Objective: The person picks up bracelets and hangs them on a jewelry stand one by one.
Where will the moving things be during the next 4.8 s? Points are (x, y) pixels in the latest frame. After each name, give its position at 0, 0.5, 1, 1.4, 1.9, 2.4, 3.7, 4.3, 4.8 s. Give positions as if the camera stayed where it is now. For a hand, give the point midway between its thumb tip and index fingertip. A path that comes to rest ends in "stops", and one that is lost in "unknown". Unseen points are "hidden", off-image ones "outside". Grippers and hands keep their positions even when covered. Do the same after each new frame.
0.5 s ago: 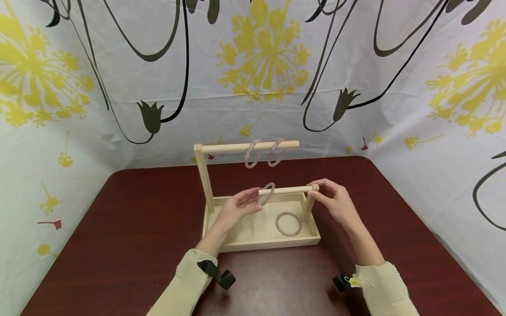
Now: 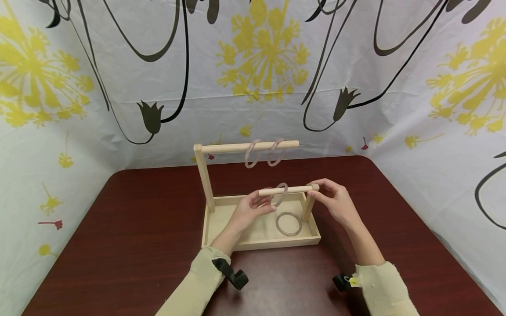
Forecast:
gray-brown bangle bracelet: (289, 224) (289, 224) (289, 224) (289, 224) (289, 227) (271, 222) (258, 194) (267, 194) (269, 196)
left hand: (277, 199) (281, 201) (285, 213) (294, 224) (292, 227) (273, 220) (257, 198) (264, 198) (265, 198)

